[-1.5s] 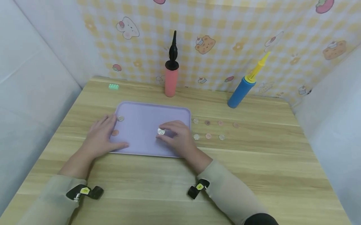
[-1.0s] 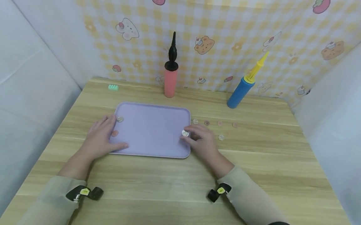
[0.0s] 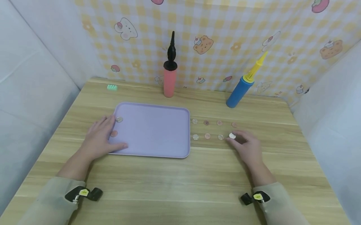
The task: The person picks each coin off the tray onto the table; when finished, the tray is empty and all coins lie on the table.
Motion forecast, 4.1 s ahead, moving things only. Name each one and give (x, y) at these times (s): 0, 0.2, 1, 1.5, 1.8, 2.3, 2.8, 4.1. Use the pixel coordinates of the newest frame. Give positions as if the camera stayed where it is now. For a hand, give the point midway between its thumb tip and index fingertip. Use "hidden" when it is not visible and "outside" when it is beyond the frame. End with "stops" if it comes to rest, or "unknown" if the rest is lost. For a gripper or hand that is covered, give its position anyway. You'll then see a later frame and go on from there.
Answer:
right hand: (228, 137) (233, 138) (232, 139) (233, 138) (232, 136) (202, 133) (176, 132) (109, 133)

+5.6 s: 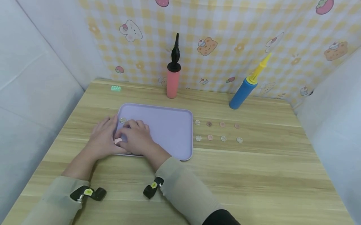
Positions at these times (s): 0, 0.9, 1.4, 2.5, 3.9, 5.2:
copper coin: (118, 141) (123, 130) (128, 130) (171, 133) (257, 128) hidden
right hand: (112, 141) (116, 130) (122, 130) (165, 135) (253, 128) (251, 127)

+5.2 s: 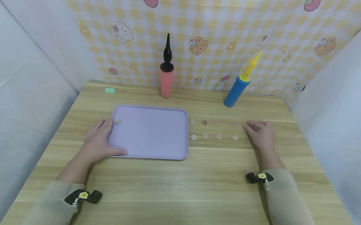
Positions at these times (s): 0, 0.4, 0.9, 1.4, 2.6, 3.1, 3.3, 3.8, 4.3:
dull silver coin: (117, 122) (117, 122) (117, 122) (117, 122) hidden (118, 131) (118, 133) (130, 136) (166, 137)
right hand: (246, 124) (233, 118) (190, 116) (148, 124) (114, 128) (113, 131) (111, 132) (124, 136) (161, 138)

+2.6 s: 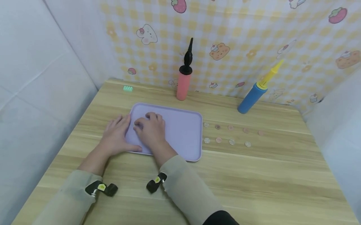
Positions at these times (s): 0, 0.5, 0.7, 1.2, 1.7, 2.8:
dull silver coin: hidden (135, 129) (136, 131) (148, 134) (183, 137) (256, 140)
right hand: (132, 125) (130, 128) (129, 129) (142, 133) (178, 138) (251, 141)

